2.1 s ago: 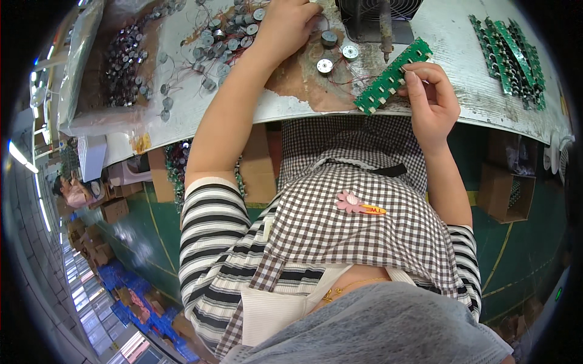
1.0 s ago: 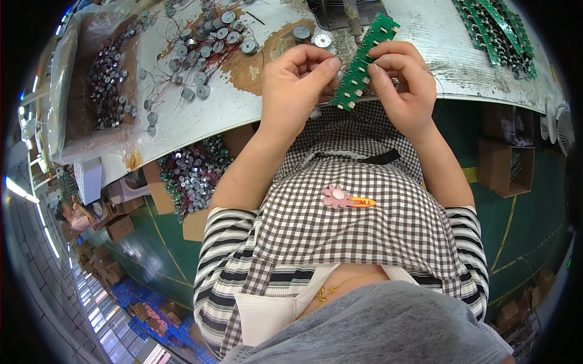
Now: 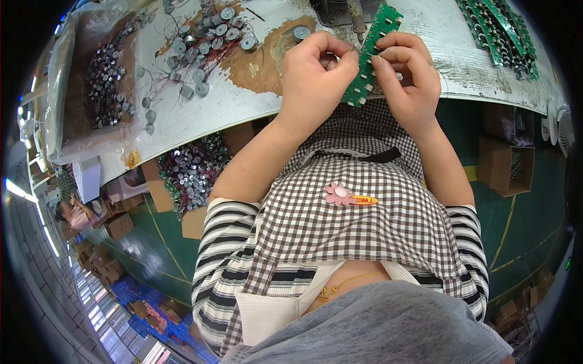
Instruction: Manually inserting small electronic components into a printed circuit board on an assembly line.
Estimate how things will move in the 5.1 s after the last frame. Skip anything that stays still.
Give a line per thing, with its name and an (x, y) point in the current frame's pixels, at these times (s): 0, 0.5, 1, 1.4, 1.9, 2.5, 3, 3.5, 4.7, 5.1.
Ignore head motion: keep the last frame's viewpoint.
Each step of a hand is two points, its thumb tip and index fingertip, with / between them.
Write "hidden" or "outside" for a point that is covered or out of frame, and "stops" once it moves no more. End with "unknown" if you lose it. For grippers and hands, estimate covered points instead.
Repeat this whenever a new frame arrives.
green circuit board strip: (371, 56) (368, 55) (367, 57) (370, 52) (373, 68) (366, 71) (367, 71) (367, 71) (364, 71) (359, 71)
left hand: (353, 55)/(349, 57) (349, 54)/(345, 56) (354, 54)/(351, 54) (354, 48)/(350, 50) (336, 40)/(329, 31) outside/(206, 7) (175, 5)/(181, 4) (256, 51)/(256, 42) (215, 61)/(210, 59) (292, 70)/(298, 72)
right hand: (375, 59)/(382, 56) (374, 59)/(381, 55) (375, 61)/(381, 57) (375, 54)/(377, 47) (396, 54)/(398, 51) (392, 50)/(391, 51) (391, 52)/(392, 52) (390, 52)/(393, 53) (381, 54)/(385, 57) (378, 62)/(384, 57)

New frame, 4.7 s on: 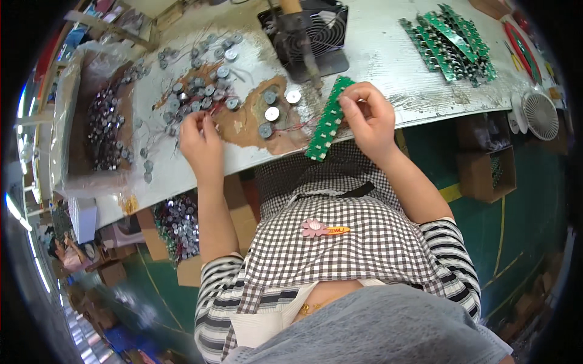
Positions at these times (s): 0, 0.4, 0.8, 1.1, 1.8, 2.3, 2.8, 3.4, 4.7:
small round metal component with wires: hidden (277, 157) hidden hidden hidden hidden hidden (288, 122) hidden
thin solder wire: hidden hidden (339, 116) (334, 107) (336, 103) (333, 98) hidden hidden hidden
left hand: (207, 117)/(202, 115) (270, 125)/(275, 126) (310, 119)/(309, 118) (314, 107)/(312, 111) (317, 102)/(315, 107) (319, 103)/(317, 104) (317, 108)/(312, 112) (217, 38)/(212, 39) (283, 111)/(284, 110)
right hand: (343, 101)/(347, 103) (341, 109)/(344, 104) (339, 120)/(347, 117) (338, 111)/(342, 106) (342, 106)/(342, 103) (339, 103)/(338, 97) (335, 107)/(338, 103) (350, 95)/(353, 97) (343, 105)/(345, 101)

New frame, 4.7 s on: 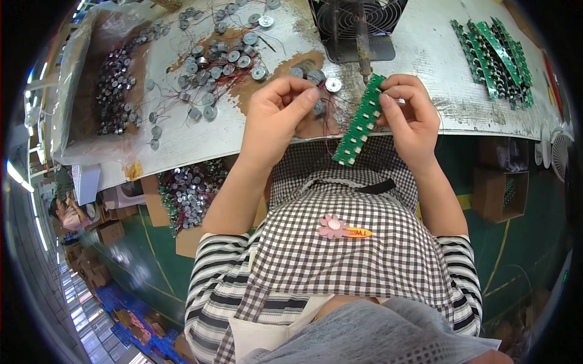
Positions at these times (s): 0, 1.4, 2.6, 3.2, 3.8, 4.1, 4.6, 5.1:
thin solder wire: hidden (377, 84) (374, 94) hidden hidden hidden (378, 103) (375, 99)
left hand: (318, 94)/(317, 91) (356, 88)/(354, 88) (352, 94)/(347, 95) (221, 3)/(213, 5) outside (237, 18)/(249, 11) (348, 97)/(345, 93) (358, 90)/(354, 92)
right hand: (384, 98)/(387, 94) (380, 93)/(381, 88) (375, 101)/(380, 98) (390, 93)/(394, 92) (390, 94)/(394, 93) (395, 99)/(397, 97) (381, 110)/(385, 107) (378, 105)/(383, 103)

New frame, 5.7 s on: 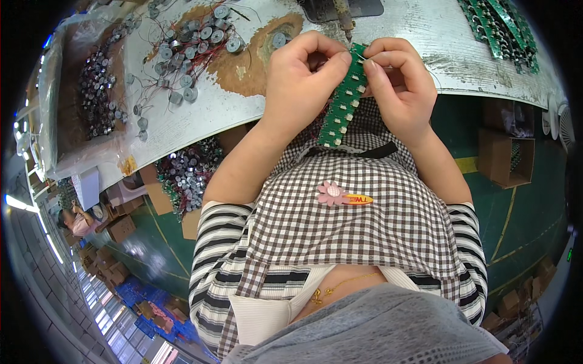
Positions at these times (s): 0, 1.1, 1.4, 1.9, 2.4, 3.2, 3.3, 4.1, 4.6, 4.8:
green circuit board strip: (344, 96) (351, 94) (277, 101) (296, 67) (291, 67) (248, 79) (244, 69) (238, 75) (254, 109) (247, 126)
thin solder wire: (363, 57) (356, 103) (353, 119) hidden hidden hidden hidden hidden (294, 142) hidden
left hand: (346, 57)/(341, 57) (314, 133)/(329, 117) (223, 72)/(238, 65) (283, 51)/(297, 55) (276, 70)/(275, 54) (232, 70)/(255, 59) (232, 73)/(252, 58) (237, 79)/(240, 70) (252, 106)/(264, 114) (252, 141)/(264, 135)
right hand: (366, 66)/(371, 63) (377, 57)/(375, 52) (354, 93)/(349, 77) (300, 78)/(300, 70) (293, 39)/(291, 35) (266, 92)/(280, 88) (266, 77)/(280, 74) (273, 97)/(280, 91) (267, 122)/(265, 113) (255, 112)/(262, 107)

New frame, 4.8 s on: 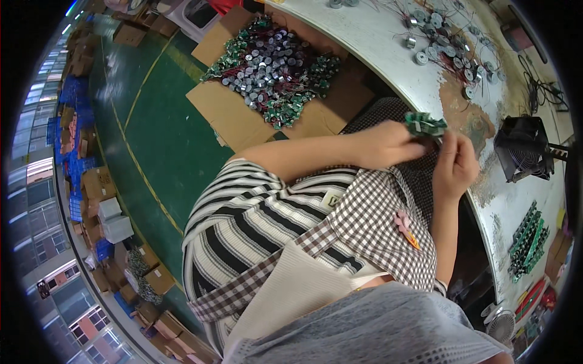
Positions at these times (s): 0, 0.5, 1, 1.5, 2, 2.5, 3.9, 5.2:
green circuit board strip: hidden hidden (524, 232) (496, 201) (490, 200) (488, 188) (501, 174) (501, 174)
left hand: (421, 139)/(420, 143) (256, 6)/(265, 3) (349, 23)/(333, 5) (486, 209)/(478, 210) (478, 195)/(474, 191) (476, 196)/(470, 189) unknown
right hand: (444, 133)/(445, 135) (442, 157)/(449, 159) (514, 247)/(518, 252) (486, 228)/(488, 233) (476, 212)/(478, 210) (475, 205)/(480, 199) unknown

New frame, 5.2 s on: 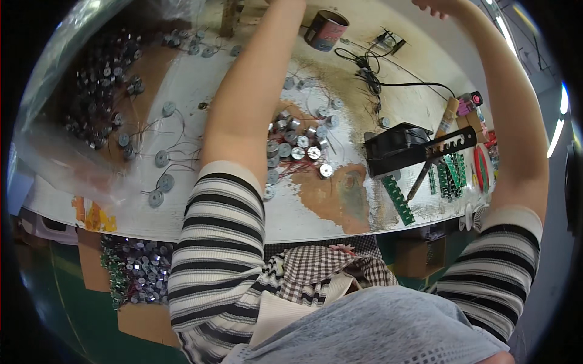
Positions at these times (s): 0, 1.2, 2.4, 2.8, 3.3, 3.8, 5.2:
red tin can: (325, 30) (328, 21) (290, 38) (328, 28) (315, 26) (308, 33) (323, 28)
left hand: outside outside (243, 5)/(247, 11) outside outside outside outside
right hand: (405, 6)/(406, 7) (319, 14)/(328, 17) (288, 29)/(296, 30) (339, 13)/(343, 15) (328, 9)/(336, 5) (299, 26)/(311, 15) (323, 23)/(320, 26)

